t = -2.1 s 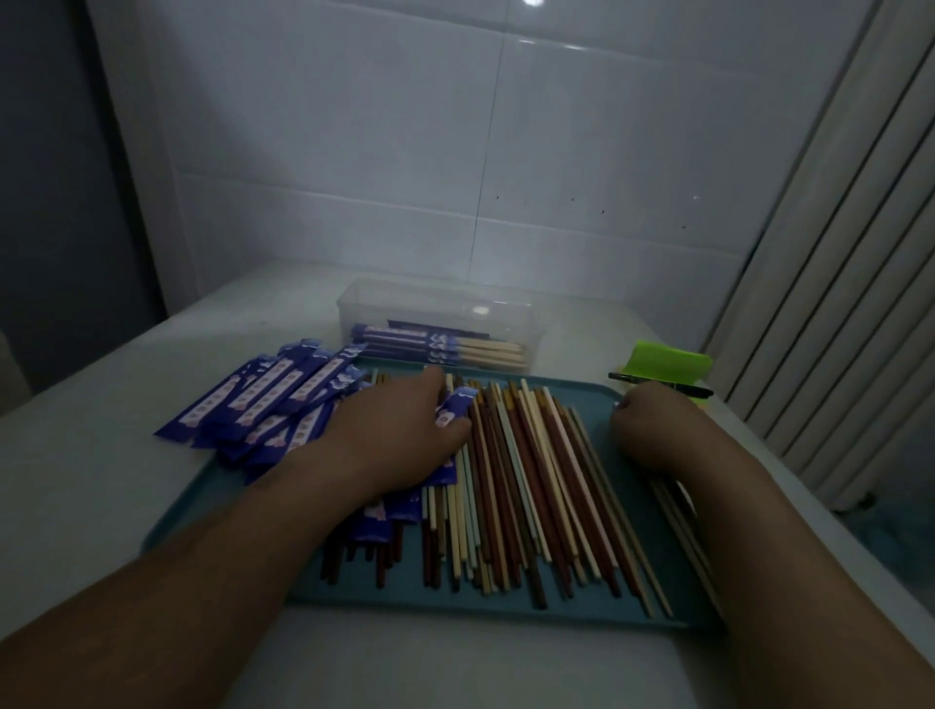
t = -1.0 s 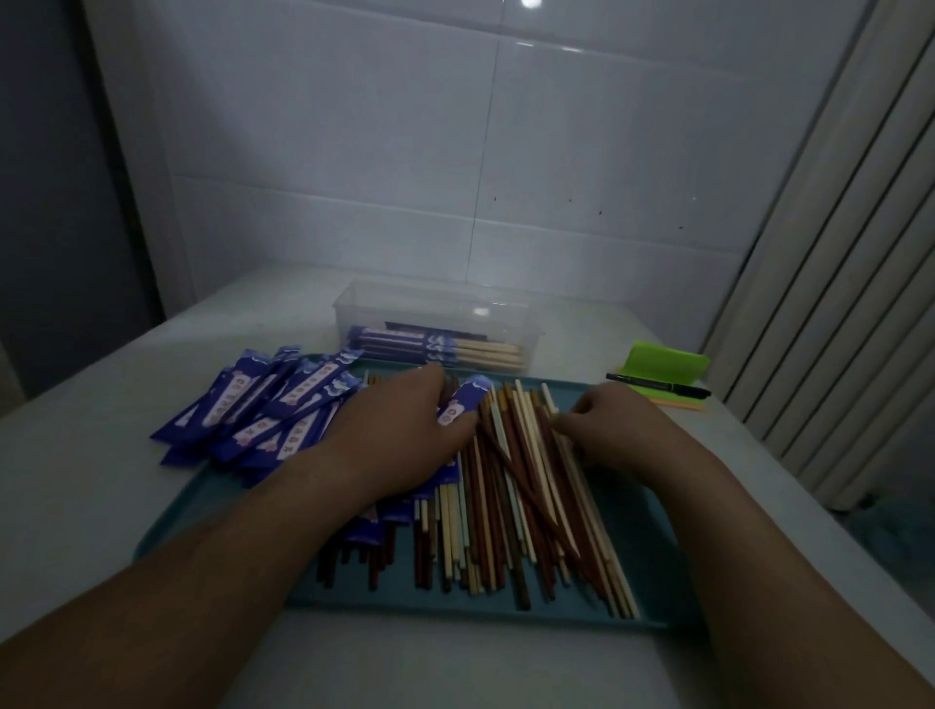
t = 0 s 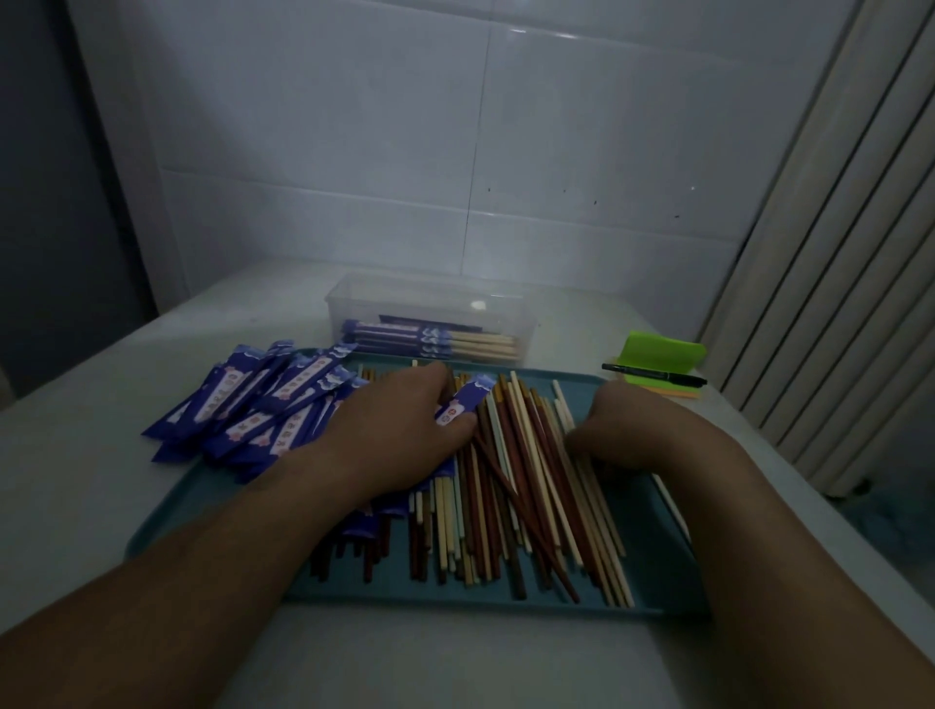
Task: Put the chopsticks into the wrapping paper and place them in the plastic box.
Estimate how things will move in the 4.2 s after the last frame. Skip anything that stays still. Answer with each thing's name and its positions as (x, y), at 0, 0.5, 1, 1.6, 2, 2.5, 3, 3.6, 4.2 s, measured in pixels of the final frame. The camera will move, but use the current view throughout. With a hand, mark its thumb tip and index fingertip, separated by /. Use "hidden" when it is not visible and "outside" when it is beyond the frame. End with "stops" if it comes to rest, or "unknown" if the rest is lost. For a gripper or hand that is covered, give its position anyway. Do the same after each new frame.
blue paper chopstick sleeve: (459, 403) (461, 404) (470, 380) (468, 383) (465, 363) (493, 379) (502, 381) (473, 395) (484, 391)
pair of light bamboo chopsticks: (589, 475) (595, 474) (583, 387) (575, 339) (569, 332) (626, 325) (663, 329) (641, 324) (548, 355)
left hand: (475, 406)/(449, 404) (480, 406)/(455, 404) (484, 382)/(468, 388) (485, 383)/(463, 410) (479, 369)/(475, 404) (518, 390)/(505, 380) (511, 381)/(515, 372) (497, 396)/(459, 403) (497, 392)/(503, 371)
right hand: (569, 439)/(595, 444) (553, 432)/(584, 437) (567, 343)/(554, 360) (553, 324)/(543, 346) (533, 325)/(518, 346) (564, 323)/(561, 345) (592, 326)/(580, 347) (583, 318)/(571, 348) (495, 349)/(477, 365)

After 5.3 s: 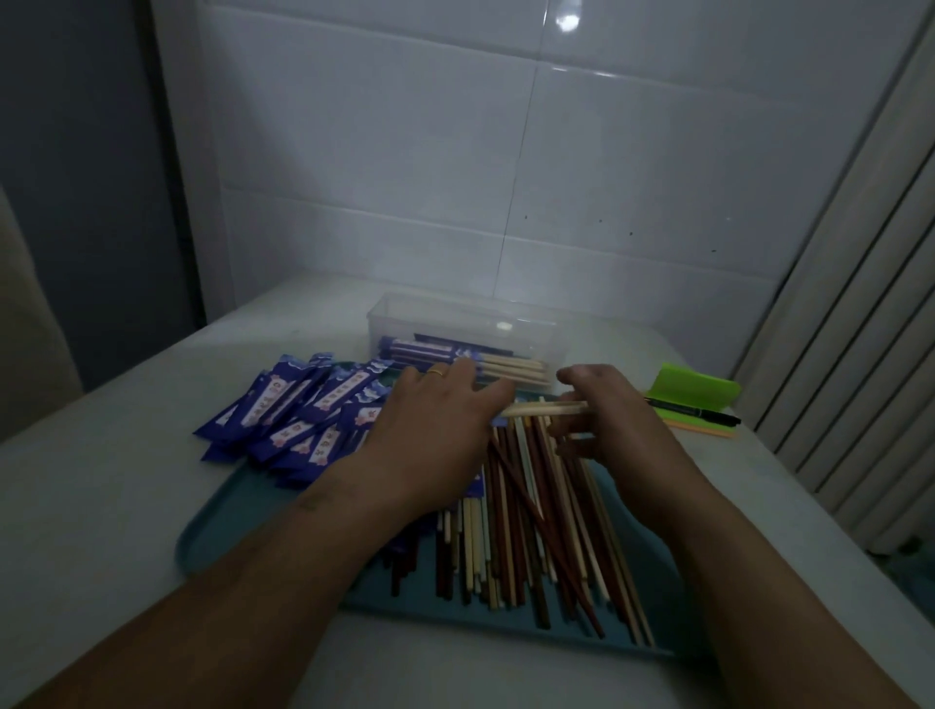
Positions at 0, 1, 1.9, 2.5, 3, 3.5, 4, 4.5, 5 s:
blue paper chopstick sleeve: hidden (454, 308) (434, 343) (434, 343) (434, 343) (434, 343) (434, 343) hidden hidden
pair of light bamboo chopsticks: (511, 409) (506, 306) (489, 356) (489, 356) (489, 356) (489, 356) (489, 356) hidden hidden
pair of light bamboo chopsticks: hidden hidden (671, 502) (689, 520) (690, 524) (627, 537) (633, 500) (580, 515) (616, 495)
left hand: (482, 417)/(507, 387) (464, 388)/(458, 360) (504, 417)/(503, 396) (527, 448)/(530, 417) (530, 451)/(531, 421) (537, 456)/(537, 427) (543, 458)/(544, 432) (529, 452)/(531, 432) (539, 453)/(545, 439)
right hand: (574, 369)/(555, 379) (562, 294)/(553, 306) (604, 344)/(597, 356) (670, 465)/(686, 473) (670, 459)/(676, 470) (582, 446)/(612, 464) (603, 421)/(619, 449) (549, 445)/(572, 465) (567, 431)/(587, 442)

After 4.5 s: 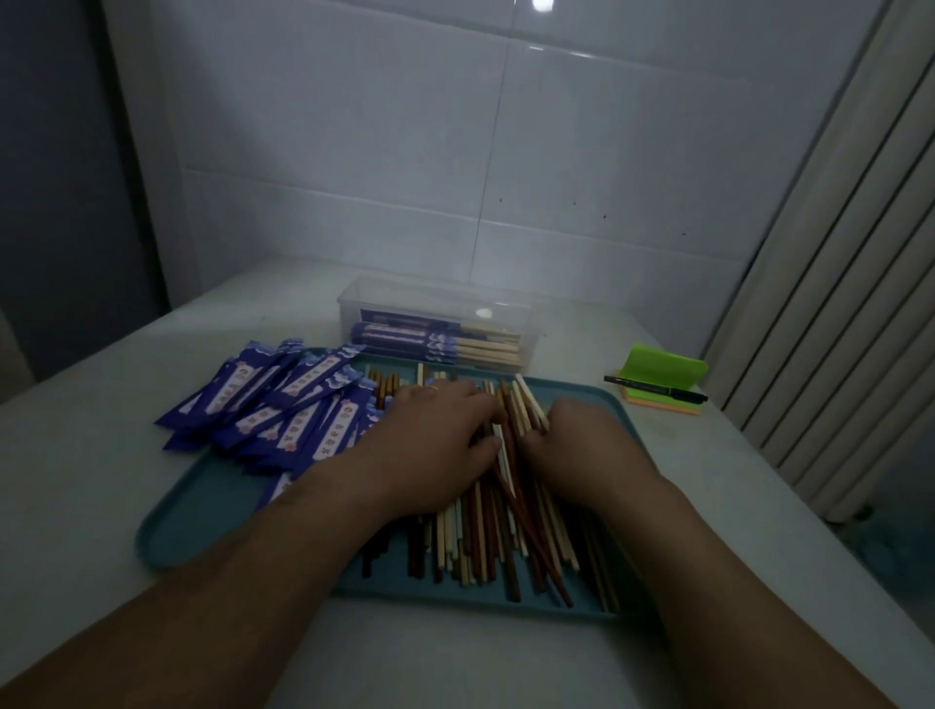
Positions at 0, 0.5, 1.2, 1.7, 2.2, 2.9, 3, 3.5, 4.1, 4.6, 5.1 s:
pair of light bamboo chopsticks: (552, 490) (586, 470) (613, 391) (590, 378) (609, 357) (599, 359) (602, 360) (605, 359) (649, 347) (655, 345) (598, 360)
blue paper chopstick sleeve: hidden hidden (442, 395) (442, 395) (442, 402) (442, 410) (451, 378) (501, 388) (493, 394) (501, 401) (503, 394)
left hand: (503, 431)/(506, 411) (513, 431)/(519, 418) (571, 473)/(545, 476) (579, 469)/(531, 468) (514, 386)/(490, 421) (451, 409)/(424, 422) (444, 388)/(426, 407) (504, 392)/(490, 411) (498, 404)/(500, 373) (504, 407)/(514, 372) (514, 406)/(521, 368)
right hand: (524, 424)/(546, 443) (542, 409)/(561, 420) (621, 359)/(616, 377) (590, 332)/(576, 373) (567, 340)/(555, 380) (557, 349)/(541, 391) (561, 348)/(543, 390) (558, 349)/(544, 399) (594, 336)/(566, 376) (600, 330)/(570, 369) (543, 335)/(498, 348)

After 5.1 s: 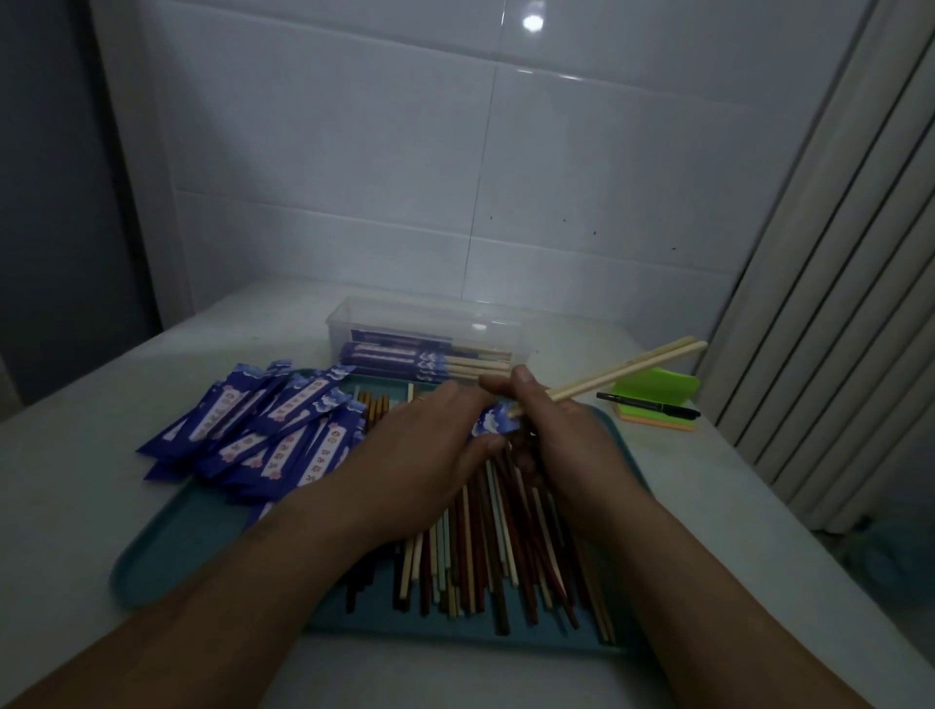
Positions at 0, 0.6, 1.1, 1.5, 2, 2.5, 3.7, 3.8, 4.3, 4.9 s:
pair of light bamboo chopsticks: (584, 386) (548, 400) (515, 417) (505, 418) (492, 401) (492, 393) (454, 357) stops
blue paper chopstick sleeve: (489, 421) (483, 417) (481, 423) (477, 422) (464, 412) (460, 404) (399, 349) stops
blue paper chopstick sleeve: hidden hidden hidden hidden hidden hidden (391, 501) (391, 501) (398, 470) (428, 385)
left hand: (501, 433)/(508, 393) (487, 428)/(484, 417) (487, 429)/(487, 406) (482, 425)/(484, 400) (468, 411)/(479, 377) (462, 396)/(479, 353) (395, 383)/(398, 335) (397, 385)/(400, 339) (433, 438)/(389, 432) (430, 395)/(421, 402)
right hand: (528, 361)/(484, 374) (612, 359)/(601, 376) (618, 355)/(595, 377) (595, 356)/(559, 390) (567, 368)/(557, 383) (562, 379)/(548, 381) (503, 294)/(517, 326) (512, 304)/(522, 333) (544, 392)/(540, 417) (521, 411)/(529, 442)

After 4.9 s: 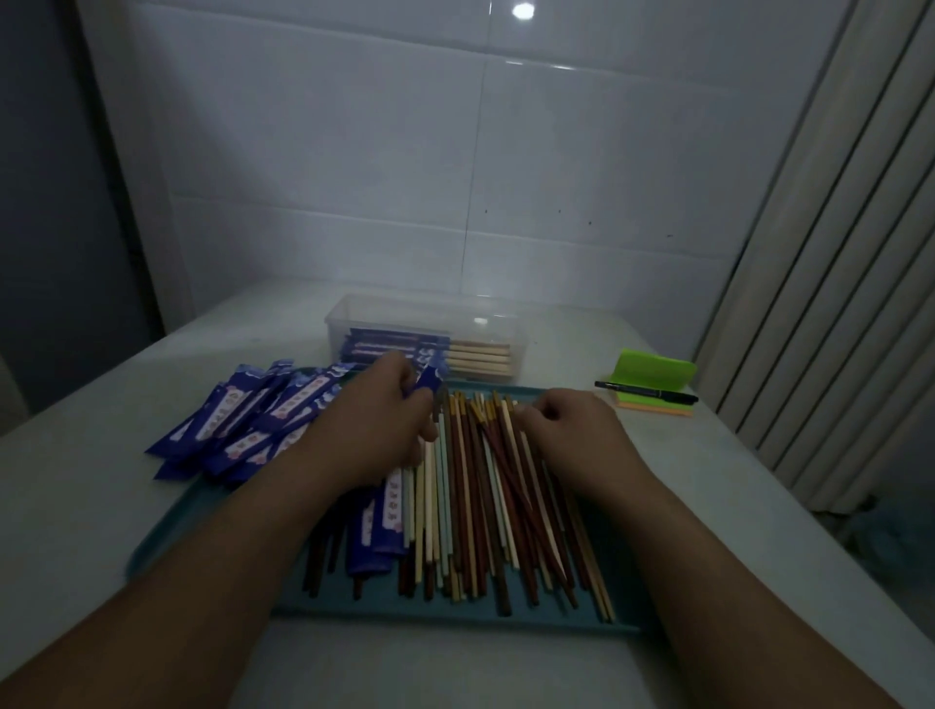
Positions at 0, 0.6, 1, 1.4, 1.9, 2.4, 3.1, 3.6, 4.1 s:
blue paper chopstick sleeve: (424, 379) (436, 387) (437, 384) (437, 393) (441, 385) (478, 421) (461, 393) (462, 400) (465, 411)
pair of gold-tipped dark red chopsticks: (526, 490) (531, 508) (503, 418) (498, 424) (550, 444) (561, 390) (549, 383) (602, 375) (620, 364)
left hand: (426, 388)/(417, 395) (443, 395)/(444, 407) (444, 393)/(448, 403) (446, 402)/(447, 415) (451, 401)/(451, 413) (506, 434)/(506, 473) (479, 397)/(491, 440) (484, 397)/(473, 421) (487, 415)/(478, 412)
right hand: (517, 400)/(526, 431) (496, 441)/(515, 454) (487, 451)/(514, 461) (492, 450)/(511, 456) (520, 398)/(526, 426) (571, 347)/(549, 386) (533, 355)/(524, 388) (564, 357)/(552, 385) (586, 342)/(568, 371)

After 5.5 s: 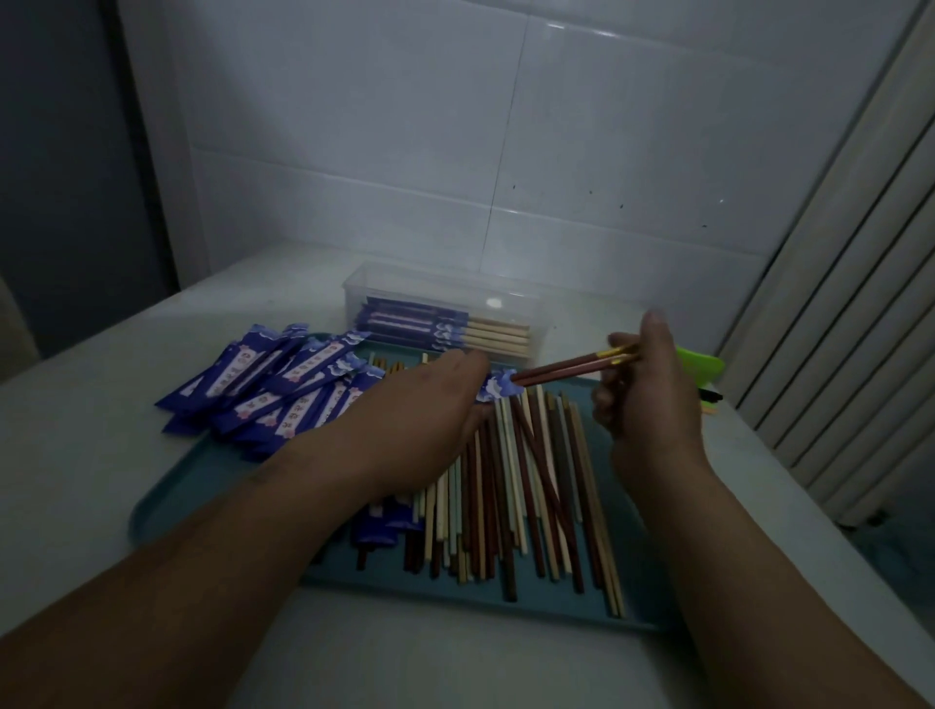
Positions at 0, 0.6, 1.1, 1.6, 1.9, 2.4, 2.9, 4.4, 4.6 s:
blue paper chopstick sleeve: (492, 387) (481, 384) (477, 361) (429, 267) (417, 287) (417, 315) stops
pair of gold-tipped dark red chopsticks: (533, 376) (514, 378) (551, 369) (509, 283) (471, 290) (472, 329) stops
blue paper chopstick sleeve: (316, 361) (316, 361) (316, 361) (316, 361) (316, 361) (316, 361) (316, 361) (433, 336) (471, 375)
left hand: (494, 398)/(480, 396) (485, 393)/(479, 377) (451, 326)/(450, 310) (396, 323)/(401, 297) (400, 320)/(404, 294) (410, 328)/(417, 306) (458, 382)/(425, 368) (434, 357)/(424, 345) (462, 380)/(457, 368)
right hand: (648, 318)/(607, 342) (606, 332)/(568, 364) (616, 363)/(612, 367) (574, 286)/(563, 286) (524, 273)/(507, 288) (553, 279)/(545, 276) (517, 378)/(520, 397) (520, 413)/(542, 428) (524, 423)/(549, 448)

